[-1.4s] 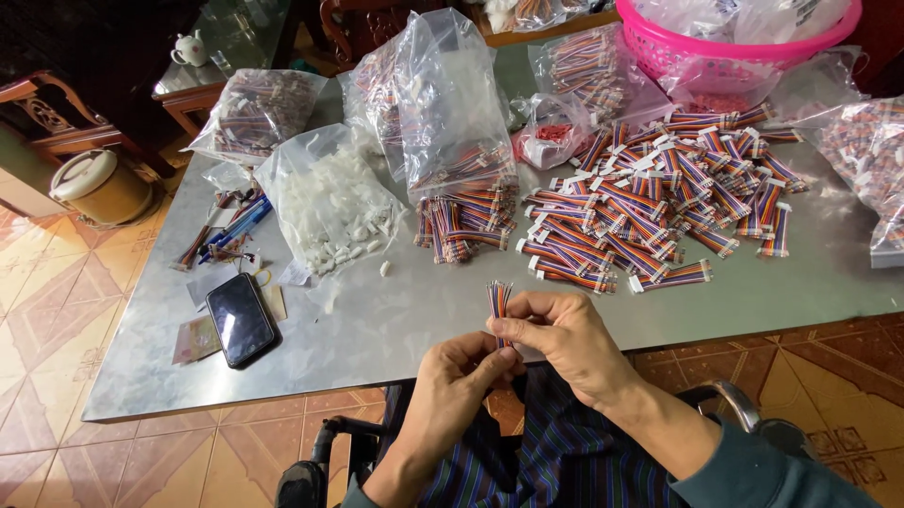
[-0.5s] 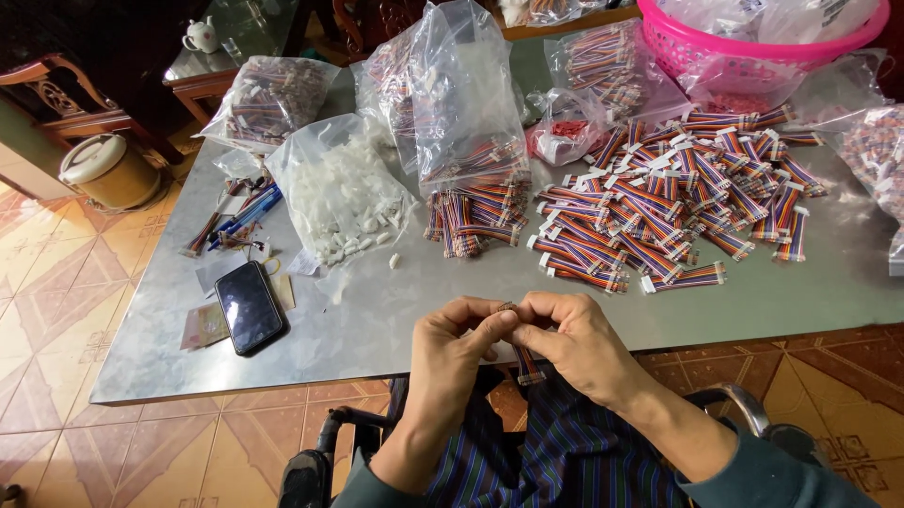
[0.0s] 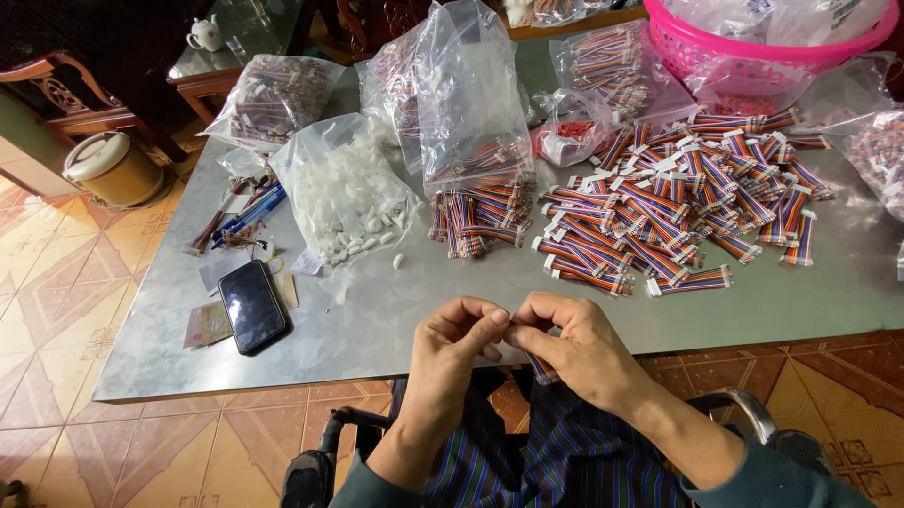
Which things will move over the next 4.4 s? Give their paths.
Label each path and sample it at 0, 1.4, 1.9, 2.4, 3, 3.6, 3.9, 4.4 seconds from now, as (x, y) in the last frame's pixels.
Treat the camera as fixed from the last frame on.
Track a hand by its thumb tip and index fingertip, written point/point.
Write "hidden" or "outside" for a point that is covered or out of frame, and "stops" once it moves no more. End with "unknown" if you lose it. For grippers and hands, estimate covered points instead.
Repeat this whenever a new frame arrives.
multicolored ribbon cable: (531, 351) (514, 304) (515, 307) (519, 314) (514, 310) (517, 311) (524, 314) (512, 311)
small white plastic connector: (398, 261) (487, 299) (490, 305) stops
left hand: (506, 316)/(502, 321) (483, 295)/(490, 289) (487, 301)/(494, 293) (498, 313)/(499, 296) (493, 314)/(496, 298) stops
right hand: (503, 331)/(520, 351) (504, 303)/(507, 316) (508, 306)/(514, 323) (513, 315)/(516, 328) (509, 308)/(513, 326) (508, 316)/(515, 330) (504, 323)/(509, 329) (503, 315)/(504, 325)

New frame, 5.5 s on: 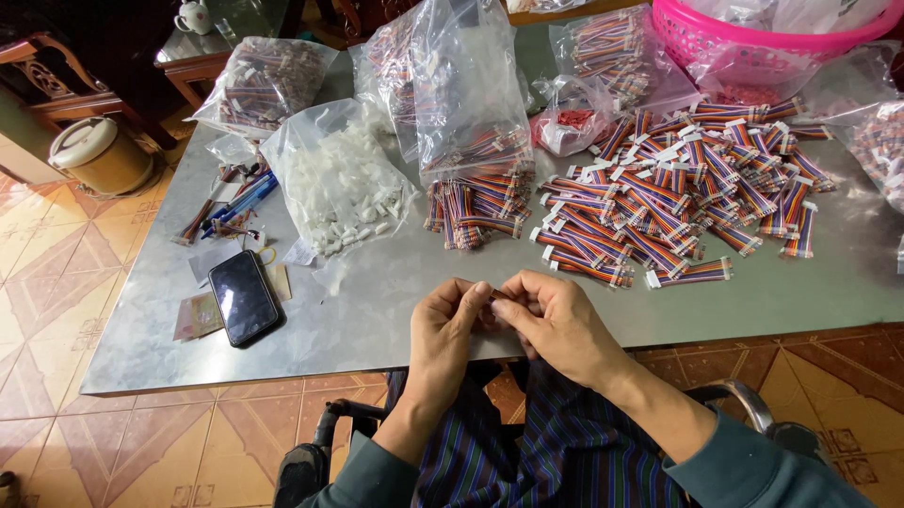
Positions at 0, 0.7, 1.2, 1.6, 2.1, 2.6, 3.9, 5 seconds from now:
multicolored ribbon cable: hidden hidden hidden (499, 211) (501, 286) (511, 321) (515, 298) (511, 295)
left hand: (485, 283)/(496, 302) (486, 284)/(491, 305) (503, 294)/(482, 250) (495, 279)/(477, 253) (500, 319)/(500, 325) (515, 348)/(515, 358) (401, 220)/(392, 212) (442, 263)/(442, 255)
right hand: (495, 302)/(494, 313) (497, 303)/(492, 314) (522, 226)/(523, 209) (505, 232)/(506, 237) (494, 309)/(494, 316) (498, 306)/(506, 319) (495, 296)/(498, 309) (500, 293)/(502, 302)

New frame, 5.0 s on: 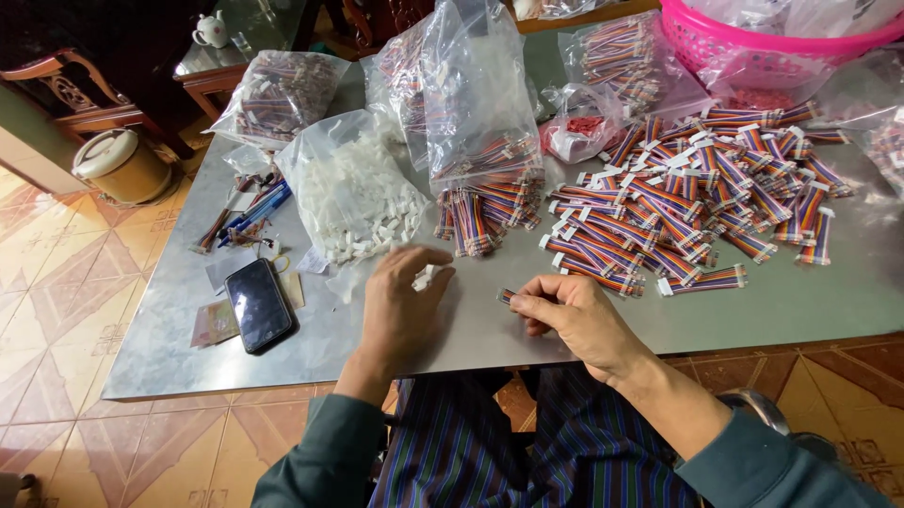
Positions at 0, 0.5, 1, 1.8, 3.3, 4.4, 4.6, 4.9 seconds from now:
small white plastic connector: hidden (491, 292) (496, 298) (509, 309) stops
left hand: (454, 271)/(453, 264) (486, 293)/(495, 277) (489, 295)/(499, 283) (505, 313)/(509, 294) (503, 313)/(507, 297) (508, 312)/(509, 295) stops
right hand: (512, 301)/(513, 310) (515, 303)/(516, 314) (516, 307)/(517, 317) (520, 316)/(531, 332) (519, 310)/(523, 314) (527, 299)/(526, 321) (531, 306)/(526, 313) (525, 315)/(528, 325)

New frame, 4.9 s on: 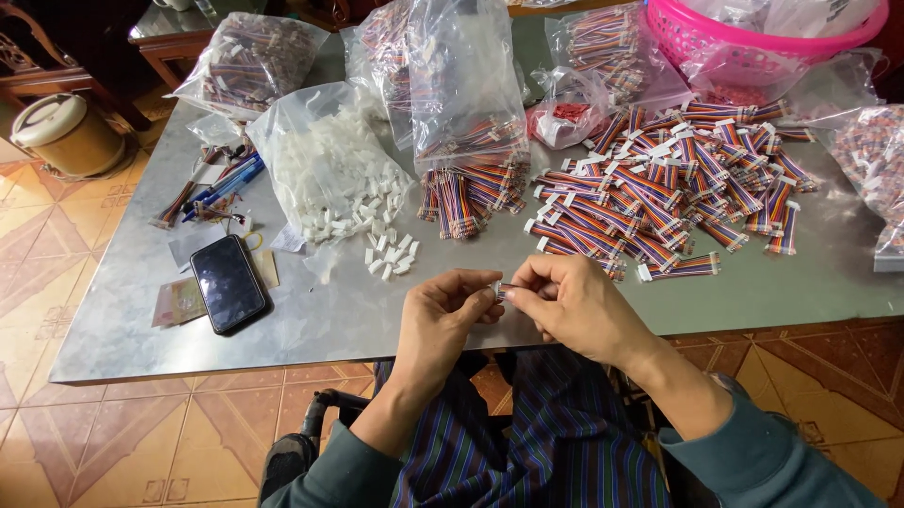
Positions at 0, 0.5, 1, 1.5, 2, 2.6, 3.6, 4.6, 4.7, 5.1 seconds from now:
multicolored ribbon cable: (516, 292) (509, 296) (510, 296) (513, 296) (510, 284) (506, 290) (505, 288) (565, 227) (565, 226) (565, 234)
small white plastic connector: (497, 289) (495, 293) (496, 294) (491, 291) (487, 281) hidden hidden (540, 219) stops
multicolored ribbon cable: hidden hidden hidden hidden hidden hidden hidden hidden (436, 238) (492, 252)
left hand: (496, 293)/(499, 277) (491, 296)/(497, 279) (496, 296)/(502, 280) (488, 293)/(493, 280) (480, 273)/(488, 273) (492, 282)/(501, 294) (481, 274)/(488, 296) (431, 210)/(424, 220) (442, 226)/(441, 232) (493, 284)/(493, 284)
right hand: (510, 298)/(513, 307) (506, 294)/(506, 308) (505, 294)/(503, 307) (498, 302)/(504, 314) (507, 287)/(500, 299) (499, 288)/(494, 305) (499, 295)/(493, 307) (558, 242)/(555, 229) (557, 244)/(553, 228) (484, 277)/(486, 275)

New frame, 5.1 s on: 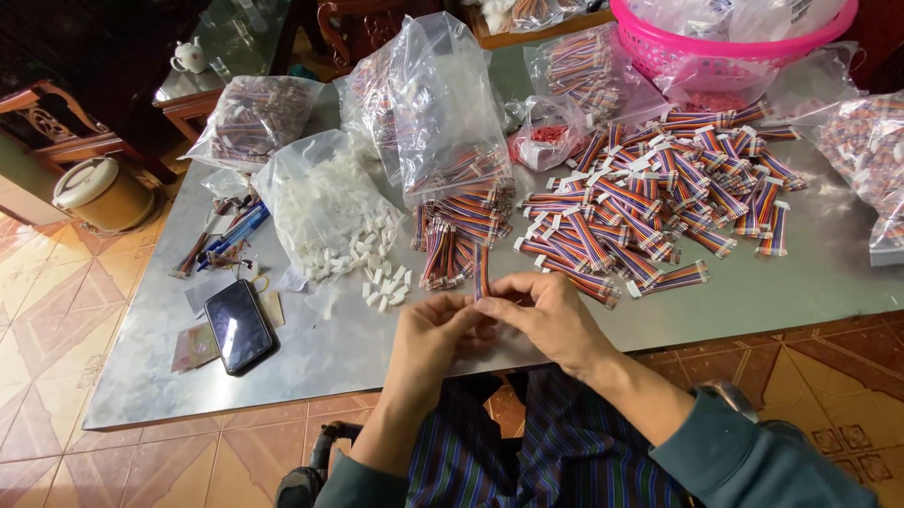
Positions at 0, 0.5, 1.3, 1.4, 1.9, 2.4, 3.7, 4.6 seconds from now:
multicolored ribbon cable: (480, 277) (496, 321) (505, 356) (508, 358) (487, 326) (507, 311) (498, 319) (507, 325)
small white plastic connector: hidden hidden hidden hidden hidden (387, 308) (475, 310) (485, 320)
left hand: (484, 306)/(486, 307) (500, 350)/(502, 357) (494, 325)/(495, 327) (496, 325)/(496, 327) (483, 320)/(478, 325) (407, 305)/(393, 307) (468, 310)/(476, 304) (479, 324)/(486, 309)
right hand: (471, 302)/(475, 299) (485, 317)/(485, 317) (487, 341)/(481, 351) (489, 343)/(496, 360) (483, 327)/(478, 336) (490, 310)/(492, 321) (492, 319)/(487, 327) (503, 324)/(506, 345)

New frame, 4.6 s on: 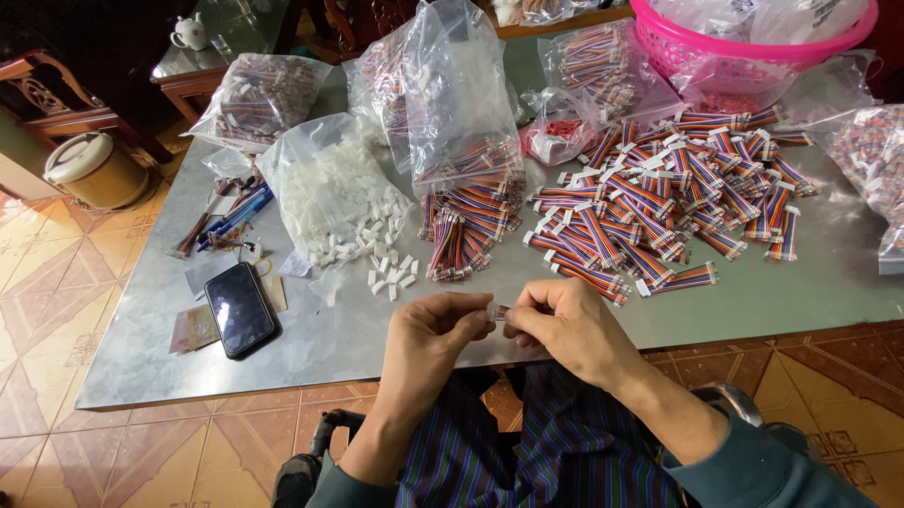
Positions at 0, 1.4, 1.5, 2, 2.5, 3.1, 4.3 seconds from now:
multicolored ribbon cable: (514, 316) (509, 314) (508, 312) (498, 313) (497, 312) (558, 246) (559, 246)
small white plastic connector: (492, 310) (488, 310) (486, 307) hidden hidden (528, 237) (530, 236)
left hand: (486, 314)/(493, 299) (485, 311)/(487, 300) (472, 300)/(484, 296) (482, 304)/(489, 320) (477, 300)/(482, 320) (438, 264)/(424, 252) (462, 266)/(436, 268)
right hand: (510, 315)/(512, 336) (497, 320)/(502, 329) (498, 320)/(499, 325) (493, 313)/(492, 324) (487, 320)/(490, 330) (550, 252)/(552, 226) (540, 281)/(537, 272)

